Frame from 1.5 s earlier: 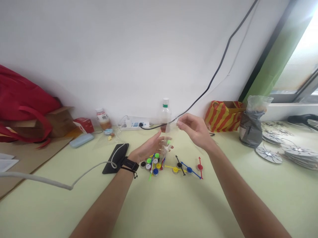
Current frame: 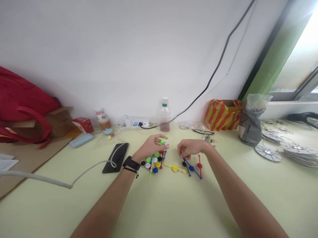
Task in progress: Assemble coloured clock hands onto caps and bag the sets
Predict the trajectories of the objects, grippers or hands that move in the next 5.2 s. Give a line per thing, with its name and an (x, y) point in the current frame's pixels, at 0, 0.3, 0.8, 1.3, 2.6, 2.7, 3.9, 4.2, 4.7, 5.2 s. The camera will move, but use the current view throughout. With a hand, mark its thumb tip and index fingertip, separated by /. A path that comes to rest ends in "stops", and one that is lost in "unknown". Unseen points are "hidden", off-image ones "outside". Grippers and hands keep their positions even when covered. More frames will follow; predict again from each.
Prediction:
clear plastic zip bag: (162, 145) (162, 145) (165, 149) (164, 150) (164, 148) (164, 148) (168, 148) (163, 143) (166, 146) (166, 151)
black clock hand with cap: (184, 164) (185, 151) (181, 121) (178, 124) (176, 142) (178, 137) (172, 144) (162, 136) (168, 140) (171, 148)
blue clock hand with cap: (191, 169) (191, 169) (191, 169) (191, 169) (191, 169) (191, 169) (191, 169) (191, 169) (191, 166) (186, 118)
green clock hand with cap: (162, 141) (162, 142) (166, 146) (165, 147) (164, 146) (164, 146) (166, 147) (160, 139) (165, 146) (167, 149)
left hand: (170, 148)/(168, 139) (170, 147)/(168, 143) (172, 155)/(172, 145) (171, 156)/(172, 145) (169, 154)/(171, 147) (169, 153)/(171, 147) (175, 154)/(177, 147) (170, 141)/(169, 135) (170, 142)/(172, 141) (174, 154)/(175, 148)
right hand: (183, 159)/(181, 158) (185, 147)/(187, 146) (184, 118)/(186, 119) (184, 120)/(181, 122) (183, 135)/(177, 138) (184, 132)/(177, 135) (172, 138)/(167, 139) (184, 136)/(183, 137) (189, 157)/(187, 157) (199, 111)/(195, 111)

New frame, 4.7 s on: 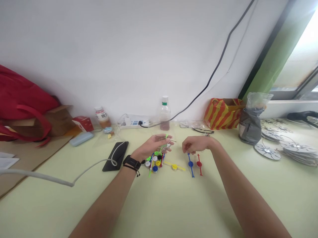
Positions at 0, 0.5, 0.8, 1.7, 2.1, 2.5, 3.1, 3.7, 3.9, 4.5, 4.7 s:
clear plastic zip bag: (165, 145) (166, 150) (168, 149) (159, 141) (160, 145) (163, 146) (165, 149) (163, 143) (163, 144) (166, 146) (166, 146)
black clock hand with cap: (168, 139) (170, 146) (173, 146) (163, 137) (164, 140) (167, 144) (170, 147) hidden hidden hidden hidden
blue clock hand with cap: (191, 164) (186, 117) (176, 126) (157, 138) (158, 143) (161, 146) (163, 148) (159, 141) (160, 143) hidden hidden
yellow clock hand with cap: (174, 167) (174, 167) (174, 167) (174, 171) (172, 137) (176, 126) (173, 142) (168, 137) (169, 140) (171, 142) (172, 144)
red clock hand with cap: (199, 163) (199, 163) (199, 163) (199, 163) (199, 163) (199, 163) (199, 163) (199, 163) (199, 165) (178, 124) (171, 133)
left hand: (170, 140)/(172, 140) (174, 153)/(175, 147) (177, 154)/(179, 146) (167, 142)/(167, 137) (169, 147)/(169, 142) (171, 151)/(171, 147) (173, 154)/(174, 151) (169, 145)/(170, 141) (170, 150)/(170, 145) (174, 149)/(173, 146) (176, 151)/(175, 147)
right hand: (189, 155)/(186, 155) (199, 109)/(195, 109) (183, 119)/(177, 120) (174, 170)/(167, 167) (178, 132)/(177, 131) (181, 125)/(180, 126) (180, 133)/(174, 136) (198, 151)/(200, 150) (197, 159)/(197, 157) (183, 118)/(184, 118) (174, 127)/(175, 128)

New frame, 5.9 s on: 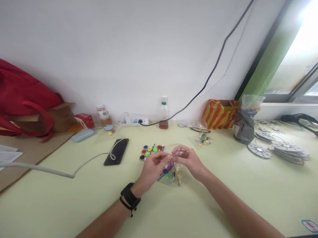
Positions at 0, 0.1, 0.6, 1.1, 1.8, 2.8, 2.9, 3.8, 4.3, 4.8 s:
green clock hand with cap: (169, 176) (168, 175) (170, 176) (171, 180) (167, 180) (167, 178) (166, 177) (166, 172) (163, 176) (164, 179)
left hand: (172, 157)/(172, 158) (170, 155)/(170, 157) (167, 155)/(167, 153) (163, 154)/(165, 152) (166, 156)/(165, 153) (164, 157)/(163, 156) (163, 157)/(163, 155) (163, 158)/(163, 156) (164, 158)/(165, 157) (165, 158)/(165, 160)
right hand: (172, 159)/(174, 155) (173, 160)/(175, 156) (174, 156)/(173, 160) (179, 154)/(175, 154) (174, 157)/(174, 155) (175, 155)/(174, 154) (176, 155)/(174, 155) (175, 158)/(174, 157) (173, 159)/(172, 158) (173, 159)/(172, 158)

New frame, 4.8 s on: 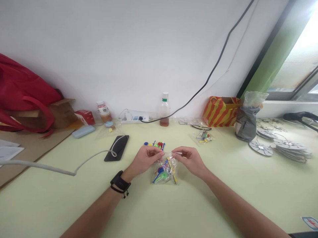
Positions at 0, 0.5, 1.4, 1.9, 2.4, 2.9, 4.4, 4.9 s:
clear plastic zip bag: (166, 169) (165, 166) (166, 172) (168, 171) (167, 173) (200, 157) (214, 144) (214, 144)
green clock hand with cap: (164, 175) (164, 169) (164, 176) (167, 177) (165, 178) hidden hidden hidden
pile of coloured caps and clock hands: (156, 145) (156, 145) (156, 145) (156, 145) (156, 145) (156, 145) (152, 152) (153, 151)
left hand: (165, 154)/(165, 156) (164, 154)/(165, 154) (166, 157)/(165, 161) (164, 155)/(160, 161) (170, 158)/(170, 161) (157, 143)/(157, 146) (151, 149)/(154, 142) (153, 151)/(155, 143)
right hand: (173, 156)/(172, 155) (177, 156)/(172, 156) (174, 159)/(173, 163) (177, 159)/(176, 162) (172, 159)/(172, 161) (207, 156)/(203, 156) (151, 167)/(153, 152) (159, 159)/(157, 152)

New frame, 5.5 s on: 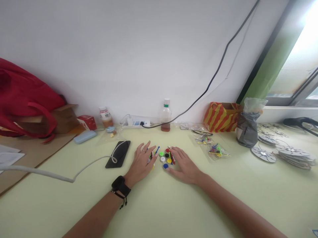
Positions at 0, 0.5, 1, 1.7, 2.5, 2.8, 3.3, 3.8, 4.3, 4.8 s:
blue round cap: (165, 166) (162, 160) (161, 158) (159, 155) (161, 156) (165, 159) (167, 163) stops
blue clock hand: hidden hidden hidden hidden (178, 145) (166, 163) (165, 165) (165, 164) (170, 165) (169, 163)
red clock hand: (172, 157) (176, 156) hidden hidden (186, 174) stops
left hand: (156, 157)/(157, 148) (161, 163)/(164, 158) (162, 160)/(163, 158) (162, 158)/(161, 152) (164, 161)/(163, 153) (168, 166)/(167, 156) (168, 167)/(170, 161) (169, 167)/(167, 165) (168, 165)/(166, 159) (167, 164)/(166, 159)
right hand: (168, 170)/(168, 150) (177, 161)/(173, 157) (177, 158)/(174, 160) (177, 158)/(174, 160) (180, 152)/(180, 153) (170, 165)/(169, 164) (170, 165)/(169, 166) (172, 163)/(172, 162) (177, 159)/(173, 154) (175, 161)/(176, 167)

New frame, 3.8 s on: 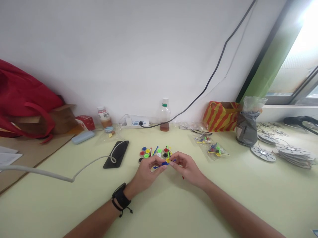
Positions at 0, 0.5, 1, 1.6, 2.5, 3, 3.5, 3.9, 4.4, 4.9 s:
blue round cap: (165, 163) (166, 161) (166, 162) (166, 161) (171, 160) (195, 140) (193, 147) stops
blue clock hand: (163, 164) (168, 165) (167, 163) (168, 166) (172, 161) (194, 139) (192, 146) (194, 147) stops
red clock hand: (183, 177) (183, 177) (183, 177) (183, 177) (183, 177) (183, 177) (183, 177) (183, 170) hidden hidden
yellow round cap: (168, 159) (168, 159) (168, 159) hidden hidden hidden (166, 168) (162, 167) (160, 160) (158, 159)
yellow clock hand: hidden hidden hidden hidden hidden (171, 155) (171, 155) (171, 155) (171, 155) (176, 160)
left hand: (167, 168)/(166, 165) (166, 165)/(165, 159) (166, 164)/(164, 159) (166, 165)/(165, 159) (167, 166)/(167, 160) (167, 173)/(172, 163) (164, 170)/(170, 167) (165, 169)/(165, 170) (163, 162)/(165, 157) (162, 160)/(162, 157)
right hand: (170, 163)/(170, 162) (176, 159)/(171, 154) (173, 161)/(175, 167) (174, 164)/(170, 156) (172, 160)/(171, 160) (197, 144)/(195, 146) (195, 147)/(194, 149) (185, 168)/(189, 170) (180, 157)/(175, 152) (179, 158)/(176, 160)

